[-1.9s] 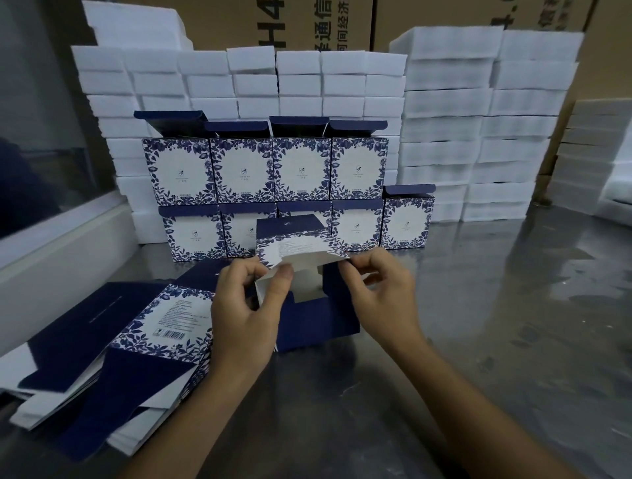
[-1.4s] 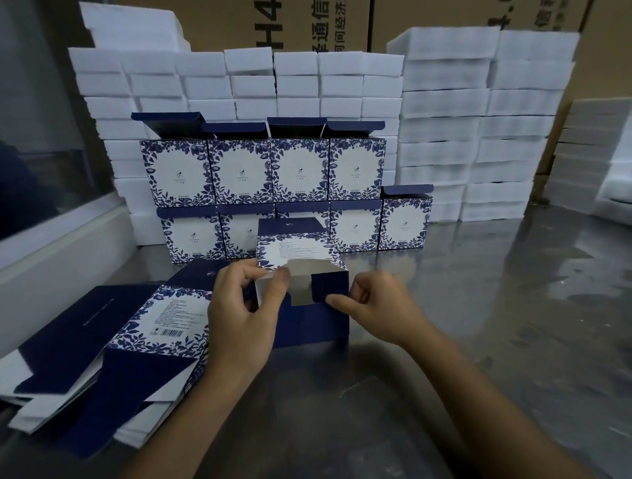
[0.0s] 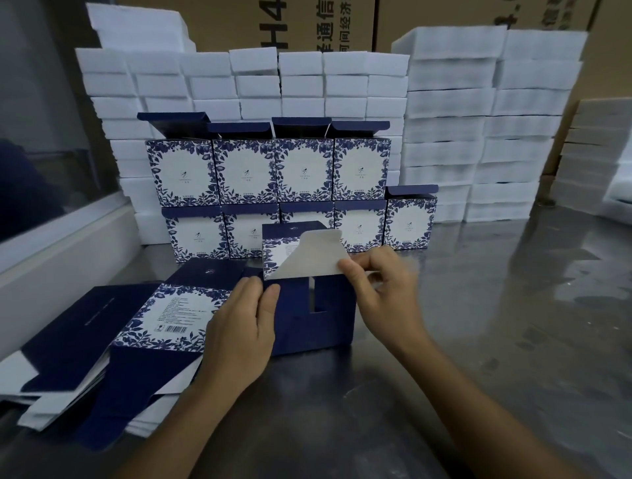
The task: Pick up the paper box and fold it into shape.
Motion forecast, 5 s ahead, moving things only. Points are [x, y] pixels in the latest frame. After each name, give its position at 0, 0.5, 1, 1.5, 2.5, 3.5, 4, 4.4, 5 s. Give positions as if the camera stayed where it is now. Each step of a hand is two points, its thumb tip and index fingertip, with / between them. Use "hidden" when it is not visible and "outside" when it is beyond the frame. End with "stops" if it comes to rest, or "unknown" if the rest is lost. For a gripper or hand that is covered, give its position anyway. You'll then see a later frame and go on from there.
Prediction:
navy and white floral paper box: [308, 287] [313, 284] [314, 282] [304, 277] [302, 276] [298, 275] [309, 247] [297, 268] [311, 263]
left hand: [270, 282]/[262, 311] [284, 305]/[267, 332] [288, 317]/[271, 337] [274, 285]/[270, 258] [293, 295]/[270, 257] [291, 302]/[252, 266] [263, 280]/[250, 255] [293, 291]/[270, 272] [317, 330]/[269, 261]
right hand: [345, 258]/[354, 277] [347, 258]/[353, 274] [353, 255]/[353, 274] [342, 268]/[338, 266] [324, 272]/[321, 261] [314, 288]/[335, 257] [363, 275]/[363, 257] [328, 266]/[322, 262] [365, 259]/[350, 289]

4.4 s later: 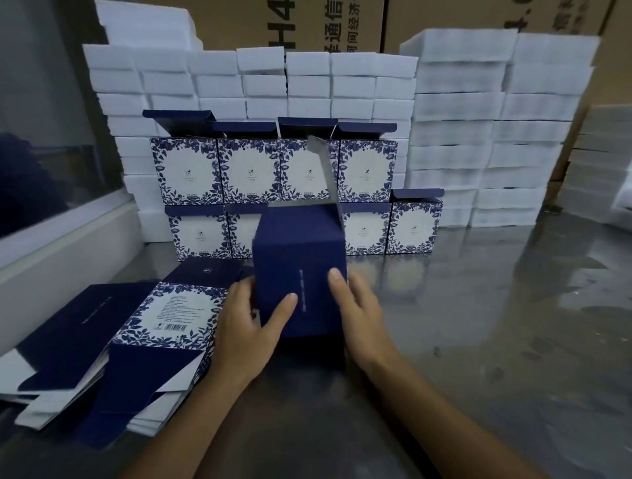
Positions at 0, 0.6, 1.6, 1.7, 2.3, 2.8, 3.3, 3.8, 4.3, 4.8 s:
navy and white floral paper box: [300, 271] [314, 266] [314, 273] [312, 274] [320, 282] [325, 271] [313, 279] [318, 279] [320, 277] [315, 289]
left hand: [295, 294]/[272, 274] [319, 334]/[272, 263] [318, 338]/[281, 271] [318, 336]/[275, 268] [337, 330]/[279, 246] [336, 328]/[319, 284] [262, 292]/[265, 323] [293, 305]/[304, 349] [284, 287]/[288, 316] [253, 286]/[278, 283]
right hand: [331, 270]/[325, 265] [369, 263]/[354, 293] [346, 271]/[355, 313] [335, 276]/[345, 318] [359, 256]/[351, 264] [360, 243]/[357, 244] [337, 269]/[347, 247] [329, 269]/[354, 245] [345, 257]/[364, 244] [366, 247]/[359, 263]

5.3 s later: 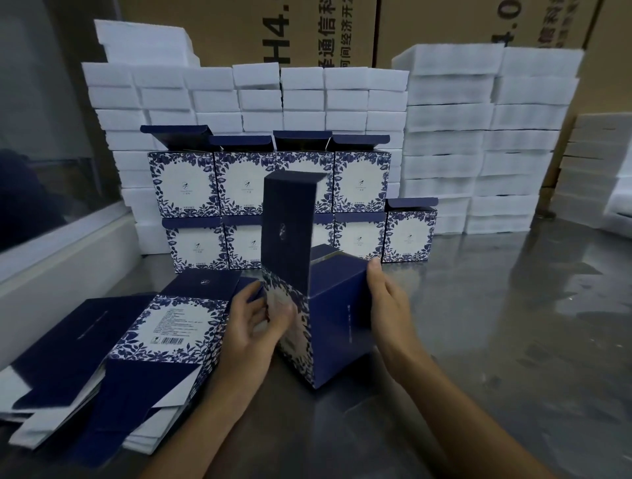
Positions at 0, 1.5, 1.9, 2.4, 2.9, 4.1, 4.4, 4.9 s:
navy and white floral paper box: [318, 304] [310, 304] [313, 307] [313, 306] [306, 305] [308, 315] [307, 313] [306, 305]
left hand: [298, 306]/[269, 280] [285, 297]/[285, 283] [287, 295]/[286, 280] [287, 298]/[286, 279] [306, 314]/[257, 260] [283, 307]/[255, 259] [276, 301]/[267, 272] [276, 299]/[281, 286]
right hand: [369, 257]/[342, 272] [306, 286]/[299, 287] [332, 282]/[333, 281] [341, 280]/[345, 277] [349, 292]/[346, 274] [343, 278]/[346, 247] [326, 289]/[330, 276] [297, 295]/[289, 286]

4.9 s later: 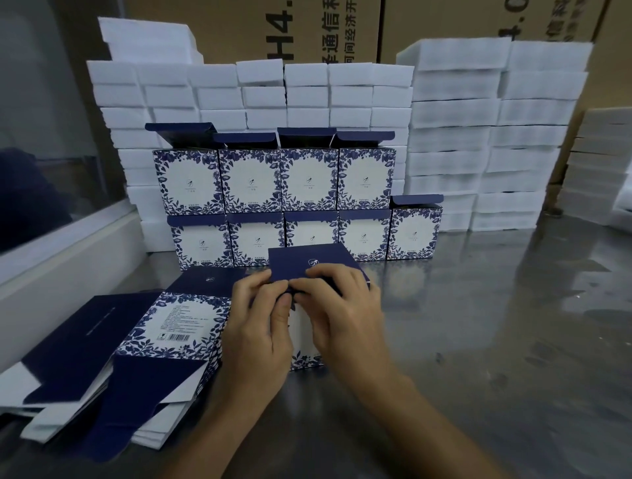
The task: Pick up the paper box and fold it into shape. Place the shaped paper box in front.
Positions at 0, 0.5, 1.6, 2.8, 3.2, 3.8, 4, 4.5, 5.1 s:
navy and white floral paper box: [312, 302] [314, 304] [407, 230] [420, 175] stops
navy and white floral paper box: [133, 341] [133, 341] [133, 341] [133, 341] [133, 341] [146, 351] [147, 350] [171, 291] [335, 301]
left hand: [282, 296]/[286, 283] [281, 293]/[281, 283] [259, 325]/[248, 309] [264, 320]/[250, 307] [263, 322]/[240, 302] [243, 323]/[223, 329] [230, 321]/[218, 334] [241, 308]/[256, 283] [245, 285]/[248, 272]
right hand: [302, 292]/[294, 283] [331, 279]/[327, 277] [370, 271]/[458, 225] [385, 213]/[410, 184] [375, 248]/[382, 241] [357, 312]/[353, 313] [358, 308]/[354, 311] [321, 292]/[312, 304] [400, 284]/[391, 296]

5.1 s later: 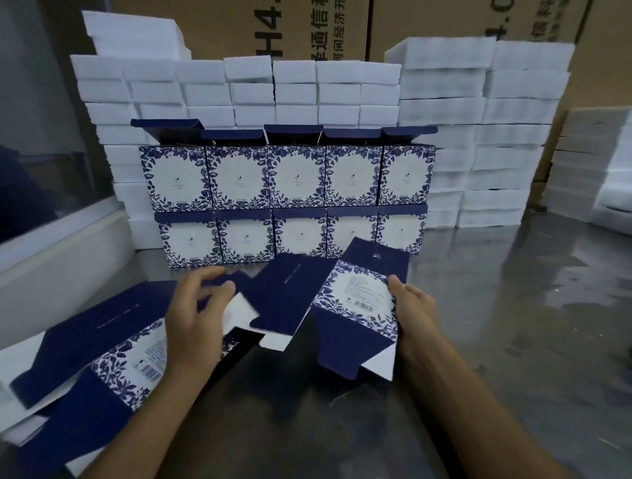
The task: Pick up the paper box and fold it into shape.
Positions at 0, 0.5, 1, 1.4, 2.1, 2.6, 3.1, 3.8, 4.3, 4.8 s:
navy and white floral paper box: [321, 296] [314, 279] [309, 262] [319, 267] [301, 274] [292, 279] [307, 275] [278, 263] [300, 279] [289, 271]
left hand: [230, 281]/[233, 268] [215, 283]/[232, 261] [284, 295]/[280, 259] [282, 279]/[271, 249] [302, 295]/[281, 254] [219, 303]/[233, 271] [266, 284]/[261, 278] [216, 270]/[220, 297] [267, 291]/[254, 317] [266, 289]/[261, 332]
right hand: [384, 279]/[376, 291] [393, 255]/[366, 258] [349, 256]/[327, 241] [327, 267]/[351, 241] [305, 281]/[288, 271] [357, 263]/[349, 274] [358, 259]/[356, 253] [352, 312]/[323, 264] [331, 281]/[339, 276] [333, 279]/[342, 315]

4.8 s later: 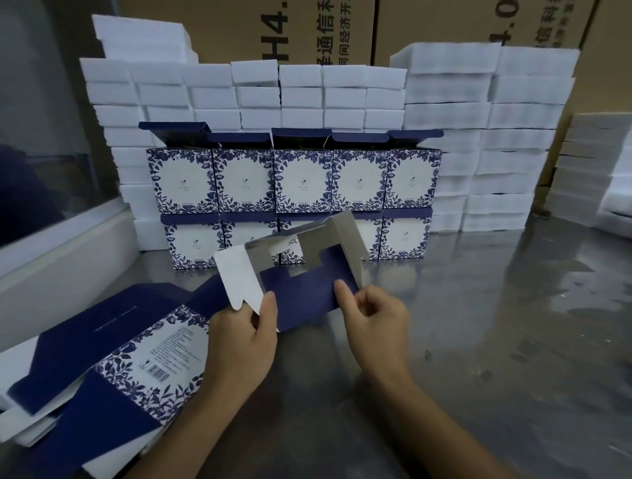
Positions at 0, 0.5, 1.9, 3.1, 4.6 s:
navy and white floral paper box: [296, 274] [294, 271] [302, 282] [299, 293] [312, 294]
left hand: [274, 292]/[268, 335] [286, 306]/[291, 330] [281, 294]/[242, 243] [291, 288]/[274, 290] [281, 311]/[269, 334]
right hand: [340, 283]/[349, 318] [303, 313]/[303, 355] [348, 276]/[338, 256] [334, 299]/[347, 316] [345, 274]/[343, 286]

